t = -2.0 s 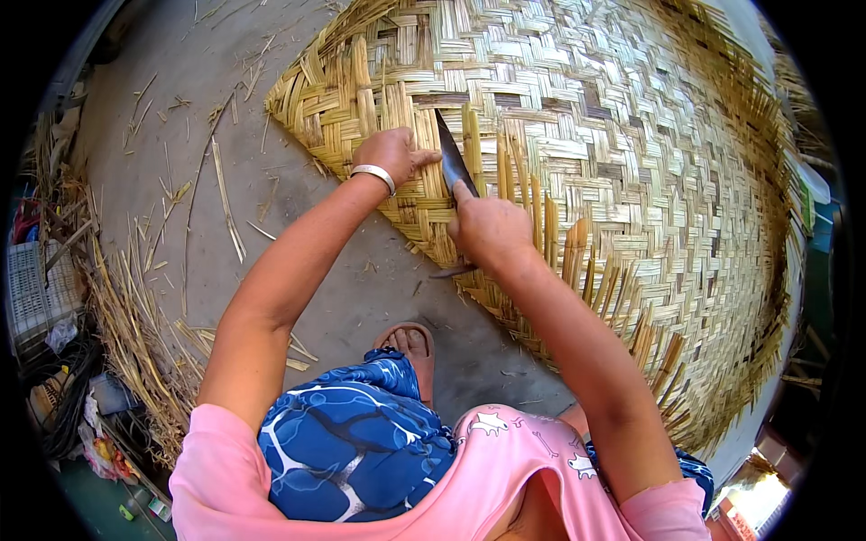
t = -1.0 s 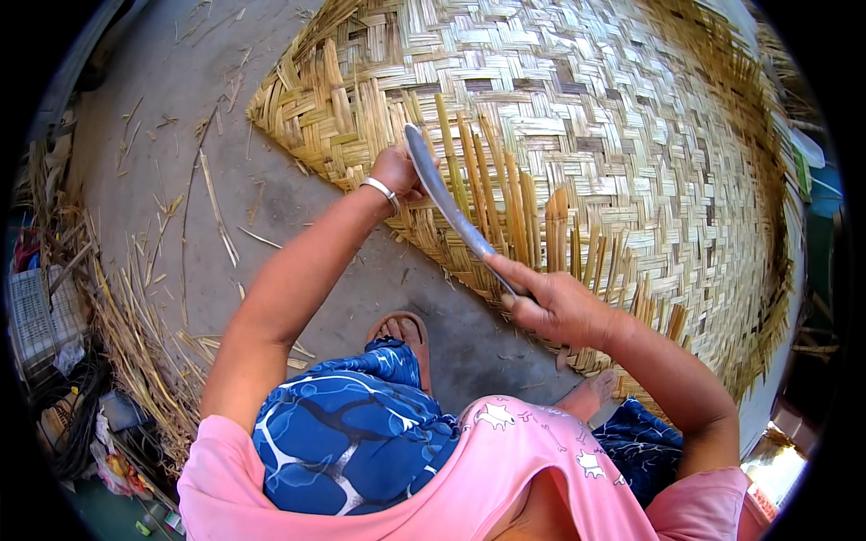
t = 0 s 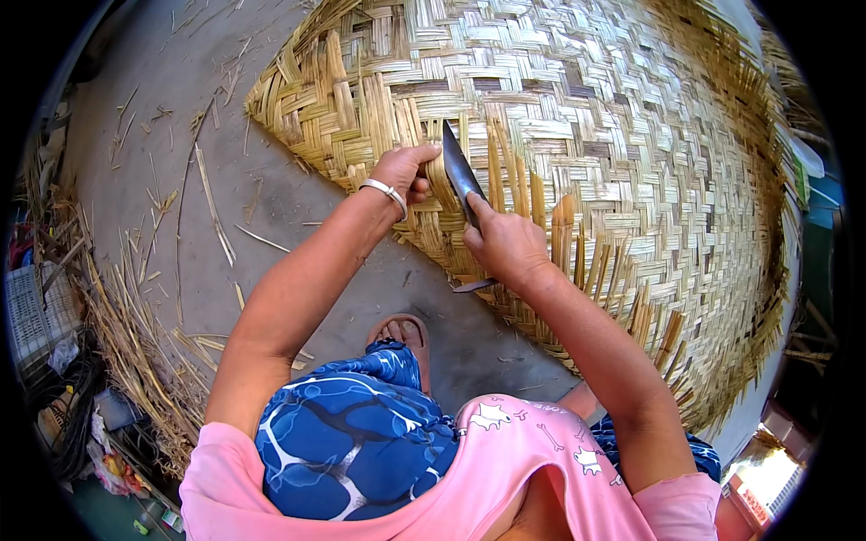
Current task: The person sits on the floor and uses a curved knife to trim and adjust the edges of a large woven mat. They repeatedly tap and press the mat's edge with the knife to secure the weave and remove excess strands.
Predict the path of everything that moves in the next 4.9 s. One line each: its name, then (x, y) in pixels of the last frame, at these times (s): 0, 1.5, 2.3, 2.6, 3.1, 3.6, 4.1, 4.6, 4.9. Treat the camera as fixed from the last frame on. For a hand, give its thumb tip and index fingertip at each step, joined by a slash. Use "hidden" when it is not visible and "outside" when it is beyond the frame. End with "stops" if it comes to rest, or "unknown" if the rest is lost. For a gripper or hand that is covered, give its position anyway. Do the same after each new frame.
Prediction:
curved steel knife: (464, 185) (505, 227) (482, 205) (482, 203) (535, 319) (526, 246) (518, 233) (507, 223) (507, 223)
left hand: (436, 146)/(431, 159) (452, 169)/(445, 175) (454, 167)/(451, 179) (468, 179)/(444, 189) (477, 183)/(474, 172) (475, 192)/(466, 199) (466, 198)/(462, 203) (474, 174)/(469, 184) (477, 169)/(473, 183)
right hand: (475, 230)/(476, 200) (529, 276)/(519, 241) (493, 248)/(491, 212) (493, 248)/(492, 217) (583, 391)/(568, 344) (546, 300)/(538, 263) (540, 284)/(534, 250) (520, 269)/(516, 230) (517, 271)/(513, 231)

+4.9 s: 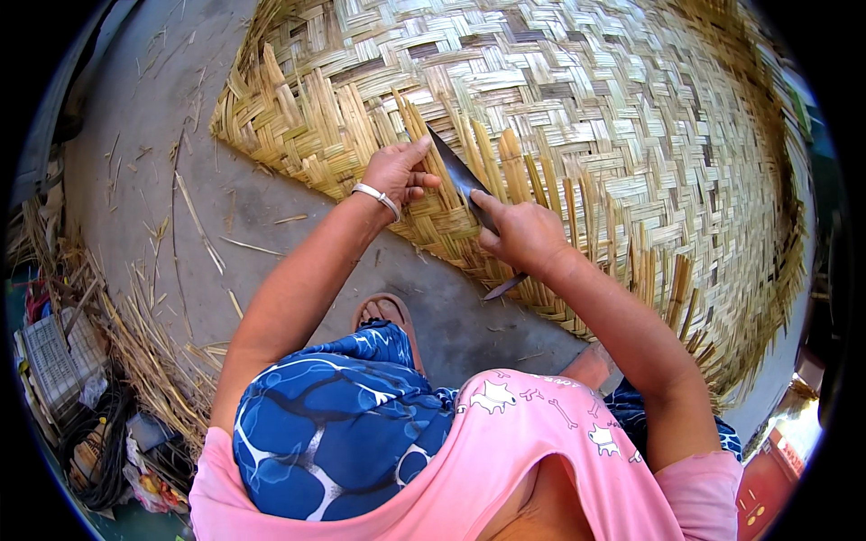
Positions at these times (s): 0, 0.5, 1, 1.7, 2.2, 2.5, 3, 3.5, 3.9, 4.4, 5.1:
curved steel knife: (468, 187) (465, 186) (464, 184) (564, 257) (511, 266) (523, 217) (507, 211) (495, 197) (494, 198) (541, 250) (538, 263)
left hand: (426, 139)/(427, 154) (426, 158)/(425, 168) (428, 142)/(425, 157) (431, 152)/(409, 162) (476, 174)/(466, 179) (466, 174)/(459, 183) (459, 151)/(457, 165) (477, 192)/(478, 203) (464, 154)/(458, 166) (477, 178)/(440, 179) (489, 197)/(486, 201)
right hand: (487, 234)/(478, 194) (487, 236)/(477, 192) (488, 236)/(478, 196) (617, 330)/(597, 278) (568, 335)/(541, 283) (557, 270)/(543, 238) (525, 259)/(522, 222) (509, 245)/(504, 204) (510, 245)/(502, 205) (575, 308)/(562, 270) (585, 329)/(562, 284)

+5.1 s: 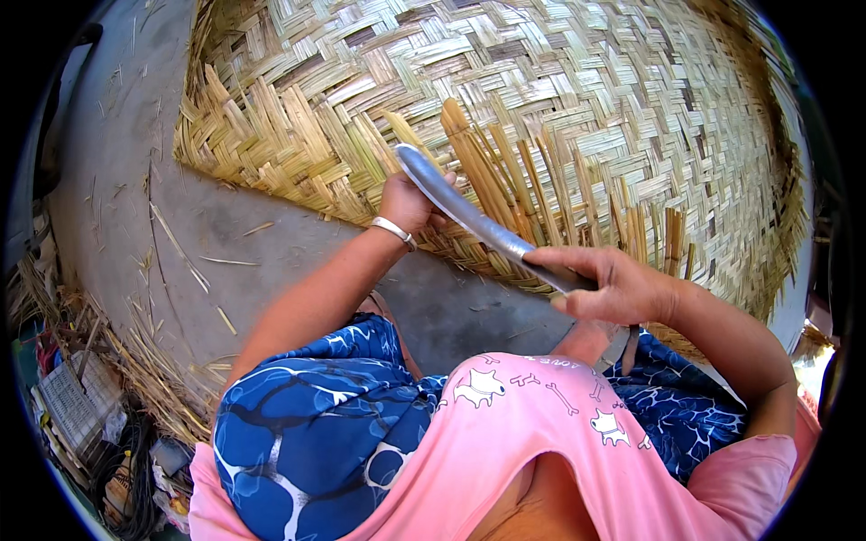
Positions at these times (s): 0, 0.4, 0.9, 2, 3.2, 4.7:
curved steel knife: (498, 238) (502, 206) (480, 191) (580, 229) (497, 197) (584, 259)
left hand: (446, 175)/(444, 179) (441, 169)/(439, 180) (435, 161)/(440, 174) (466, 166)/(457, 160) (465, 174)/(470, 192) (510, 165)/(505, 158)
right hand: (559, 304)/(530, 257) (548, 259)/(533, 225) (512, 246)/(501, 205) (636, 319)/(610, 261) (524, 250)/(512, 204) (643, 329)/(605, 281)

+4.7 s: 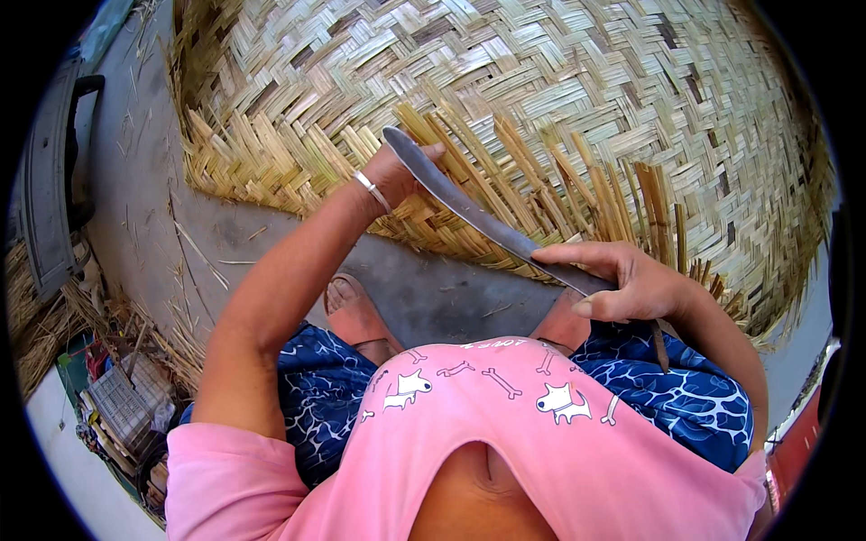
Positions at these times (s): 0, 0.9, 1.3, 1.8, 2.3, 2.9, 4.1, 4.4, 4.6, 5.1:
curved steel knife: (503, 235) (503, 195) (492, 189) (478, 177) (476, 175) (491, 179) (564, 173) (562, 176) (546, 195) (543, 214)
left hand: (446, 147)/(449, 140) (433, 170)/(438, 175) (431, 171)/(436, 185) (434, 161)/(429, 180) (443, 181)/(440, 191) (452, 189)/(418, 205) (496, 172)/(490, 171) (509, 185)/(504, 186) (485, 181)/(478, 186) (477, 184)/(474, 197)
right hand: (583, 313)/(538, 258) (548, 236)/(530, 204) (531, 227)/(516, 198) (513, 218)/(499, 182) (515, 219)/(497, 184) (541, 225)/(519, 195) (615, 246)/(580, 194) (623, 252)/(580, 200) (613, 264)/(572, 220) (596, 264)/(569, 230)

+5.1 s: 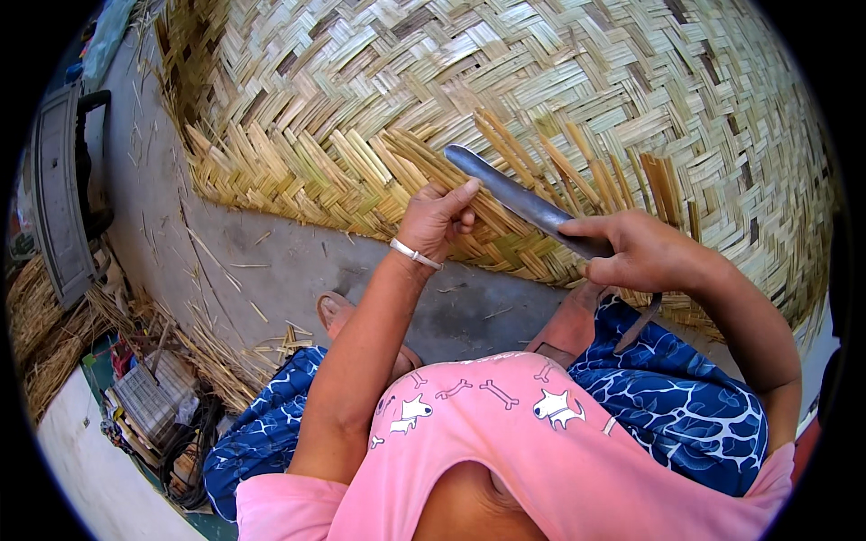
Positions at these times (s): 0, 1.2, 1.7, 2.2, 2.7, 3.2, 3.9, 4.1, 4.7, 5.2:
curved steel knife: (539, 212) (505, 184) (548, 205) (586, 192) (571, 218) (517, 229) (358, 162) (343, 160) (299, 131) (275, 104)
left hand: (469, 180)/(468, 194) (473, 168)/(472, 187) (486, 189)/(449, 206) (485, 193)/(459, 215) (452, 217)/(436, 218) (444, 274)/(431, 274) (313, 216)/(305, 216) (294, 205)/(285, 205) (251, 162)/(245, 162) (231, 106)/(222, 107)
right hand: (596, 271)/(570, 230) (546, 237)/(523, 196) (605, 262)/(581, 224) (653, 258)/(624, 210) (649, 258)/(615, 228) (576, 215)/(543, 216) (406, 132)/(379, 146) (390, 130)/(362, 141) (345, 110)/(316, 118) (307, 121)/(296, 103)

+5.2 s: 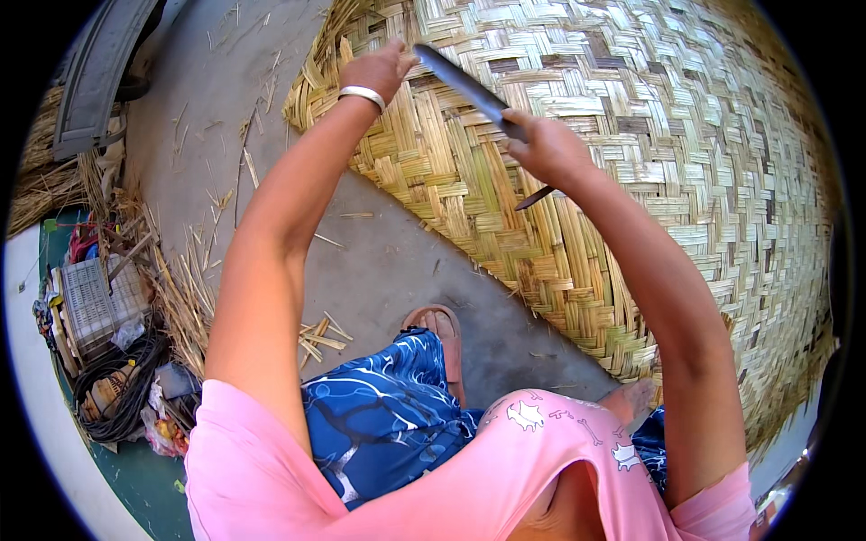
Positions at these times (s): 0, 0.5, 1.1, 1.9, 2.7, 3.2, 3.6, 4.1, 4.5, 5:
curved steel knife: (487, 103) (513, 127) (561, 143) (559, 150) (552, 144) (551, 144) (547, 138) stops
short flat reed strip: hidden (250, 341) (250, 341) (272, 255) (473, 204) (487, 199) (493, 186) (507, 201) (502, 201) (514, 192)
left hand: (409, 62)/(393, 55) (376, 258)/(374, 266) (284, 345)/(280, 353) (309, 254)/(307, 252) (504, 230)/(507, 225) (515, 235)/(514, 231) (517, 238)/(509, 233) (495, 186)/(490, 186) (489, 188)/(481, 190) (502, 184)/(495, 183)
right hand: (514, 144)/(504, 118) (547, 191)/(538, 151) (597, 201)/(585, 164) (577, 201)/(573, 162) (568, 205)/(568, 162) (567, 206)/(566, 161) (565, 204)/(563, 162) stops

